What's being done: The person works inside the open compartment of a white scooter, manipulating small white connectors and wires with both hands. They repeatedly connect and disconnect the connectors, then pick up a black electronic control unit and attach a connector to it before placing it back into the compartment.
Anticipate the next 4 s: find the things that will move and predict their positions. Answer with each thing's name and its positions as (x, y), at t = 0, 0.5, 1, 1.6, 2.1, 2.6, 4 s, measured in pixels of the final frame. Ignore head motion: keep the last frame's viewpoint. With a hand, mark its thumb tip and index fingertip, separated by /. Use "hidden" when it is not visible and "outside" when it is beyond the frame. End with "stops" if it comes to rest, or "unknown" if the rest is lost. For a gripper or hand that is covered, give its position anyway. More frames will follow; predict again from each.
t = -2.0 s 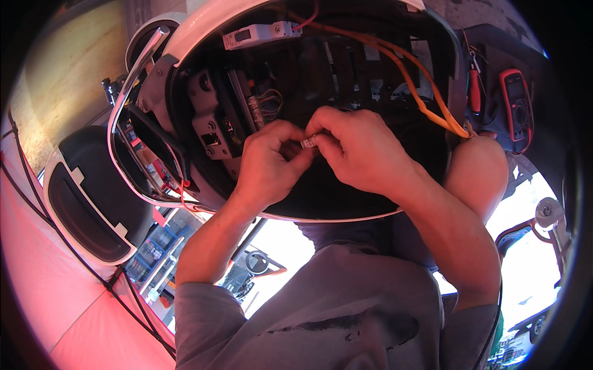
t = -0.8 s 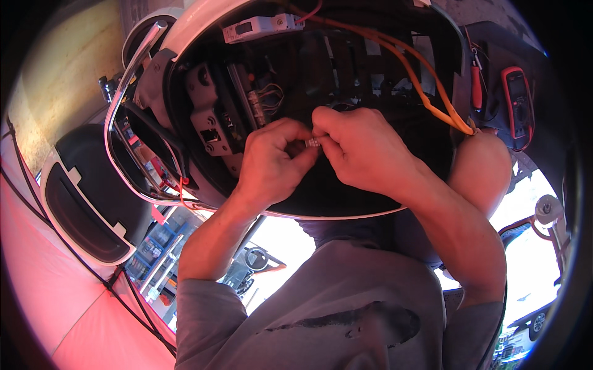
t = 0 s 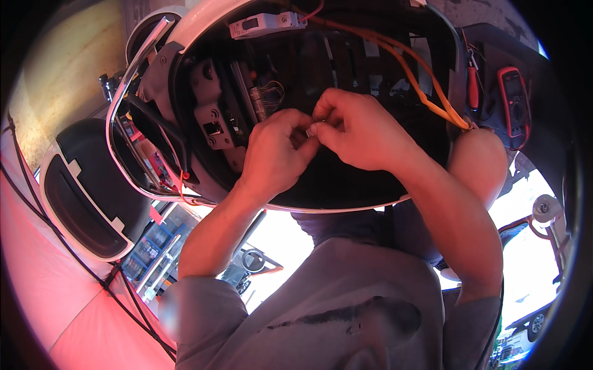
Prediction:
small white wire connector: (310, 131) (323, 125) (325, 128) (319, 127) (319, 124) (320, 127) (314, 148)
left hand: (313, 137)/(310, 125) (309, 130)/(307, 122) (313, 131)/(310, 129) (304, 130)/(304, 126) (306, 128)/(304, 127) (307, 130)/(305, 130) (298, 150)/(298, 151)
right hand: (320, 129)/(321, 122) (325, 123)/(323, 117) (330, 121)/(325, 116) (322, 131)/(324, 124) (321, 127)/(323, 123) (322, 130)/(324, 124) (321, 151)/(321, 146)

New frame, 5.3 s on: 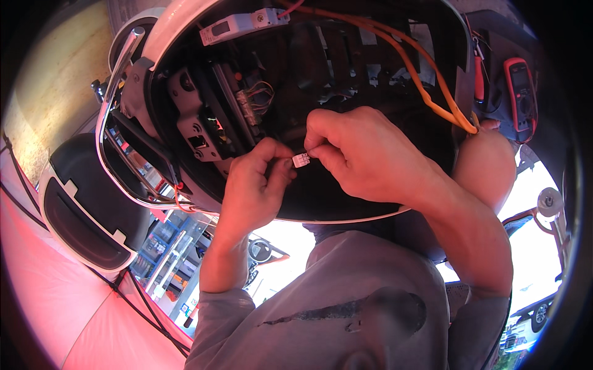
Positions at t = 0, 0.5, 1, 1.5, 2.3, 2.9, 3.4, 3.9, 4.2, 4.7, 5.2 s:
left hand: (284, 160)/(289, 160) (286, 161)/(288, 162) (299, 164)/(299, 152) (298, 167)/(296, 155) (300, 170)/(298, 157) (296, 169)/(296, 157) (297, 168)/(297, 156) stops
right hand: (321, 149)/(319, 145) (318, 152)/(318, 148) (317, 148)/(314, 144) (315, 154)/(314, 148) (312, 158)/(315, 154) (315, 165)/(312, 154) (311, 159)/(312, 155) (314, 159)/(315, 152) (312, 161)/(314, 154) (316, 161)/(317, 153) (318, 166)/(316, 155)

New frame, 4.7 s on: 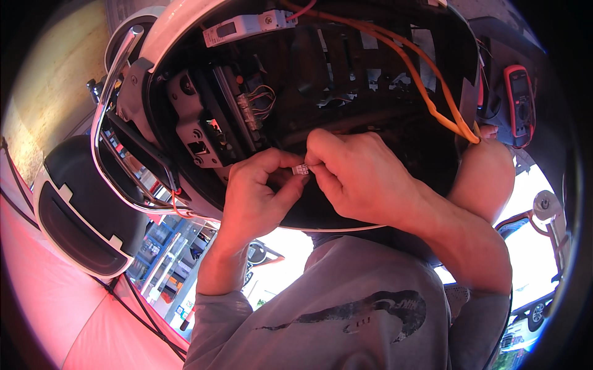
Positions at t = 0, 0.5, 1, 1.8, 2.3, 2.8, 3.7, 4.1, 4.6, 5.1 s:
small white wire connector: (300, 170) (302, 170) (302, 171) (302, 172) (301, 166) (300, 169) (308, 154) (311, 141) (306, 141) (305, 138)
left hand: (301, 176)/(298, 165) (302, 176)/(299, 165) (302, 176)/(300, 164) (303, 176)/(300, 165) (303, 175)/(299, 163) (301, 175)/(297, 164) (297, 165)/(297, 149) (294, 149)/(295, 143) (292, 148)/(290, 144) (292, 147)/(288, 146)
right hand: (319, 168)/(320, 160) (321, 173)/(318, 162) (319, 166)/(319, 161) (321, 167)/(320, 163) (319, 163)/(319, 157) (321, 166)/(323, 159) (315, 154)/(313, 141) (319, 141)/(316, 133) (313, 144)/(312, 136) (307, 143)/(309, 139)

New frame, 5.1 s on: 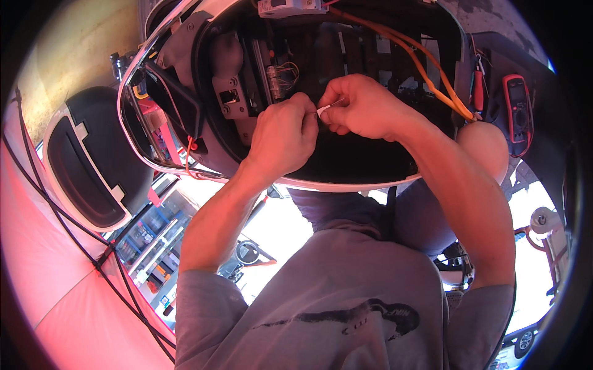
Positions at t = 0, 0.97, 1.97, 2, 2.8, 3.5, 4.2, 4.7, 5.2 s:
small white wire connector: (322, 111) (328, 124) (323, 117) (324, 124) (319, 123) (316, 129) (315, 128) (315, 128) (310, 123)
left hand: (309, 117)/(306, 116) (311, 124)/(310, 121) (309, 118)/(311, 113) (309, 118)/(313, 112) (313, 131)/(317, 119) (314, 134)/(316, 125) (314, 136)/(314, 125) (312, 136)/(313, 125) (312, 129)/(307, 125)
right hand: (323, 115)/(324, 114) (334, 131)/(332, 122) (339, 117)/(333, 111) (340, 118)/(333, 111) (336, 124)/(334, 121) (331, 125)/(331, 121) (330, 124)/(333, 120) (325, 129)/(330, 123) (320, 123)/(321, 121)

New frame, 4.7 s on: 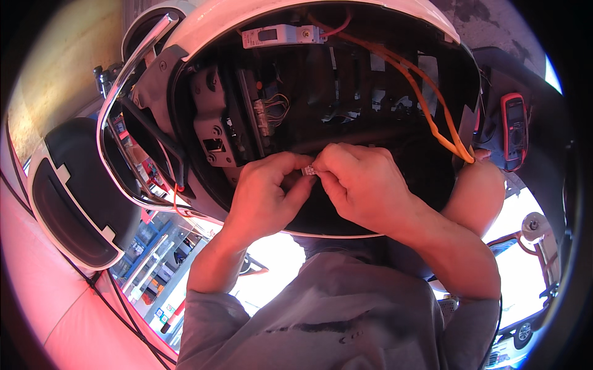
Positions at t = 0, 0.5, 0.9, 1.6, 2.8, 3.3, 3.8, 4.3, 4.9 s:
small white wire connector: (309, 171) (302, 161) (305, 156) (315, 159) (311, 172) (312, 174) (312, 163) (318, 165) (321, 176)
left hand: (305, 177)/(307, 164) (304, 165)/(299, 161) (307, 161)/(303, 154) (314, 169)/(312, 158) (308, 178)/(310, 162) (311, 177)/(313, 165) (302, 171)/(303, 137) (302, 165)/(304, 136) (303, 167)/(311, 134)
right hand: (321, 175)/(326, 170) (314, 164)/(315, 161) (313, 159)/(313, 154) (321, 161)/(321, 154) (327, 167)/(324, 163) (327, 172)/(328, 168) (323, 168)/(323, 157) (324, 167)/(317, 155) (325, 156)/(324, 156)

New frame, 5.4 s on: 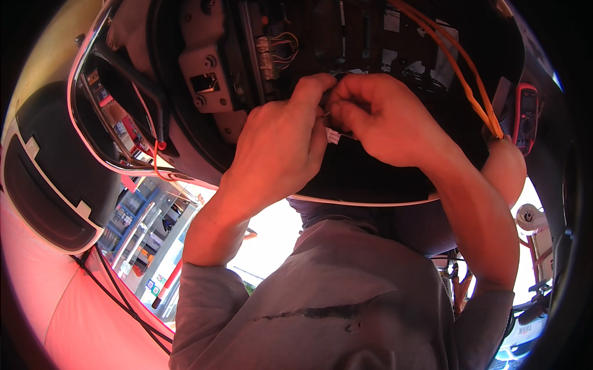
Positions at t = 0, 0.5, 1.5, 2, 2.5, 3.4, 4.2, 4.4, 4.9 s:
small white wire connector: (332, 136) (332, 138) (332, 126) (327, 120) stops
left hand: (312, 119)/(326, 80) (310, 120)/(326, 81) (311, 121)/(322, 83) (323, 126)/(324, 113) stops
right hand: (336, 107)/(333, 113) (334, 106)/(334, 114) (351, 128)/(352, 124) (349, 115)/(343, 111) (347, 118)/(342, 111) (346, 120)/(343, 111) (353, 119)/(343, 111) (354, 119)/(344, 111) (346, 119)/(345, 111)

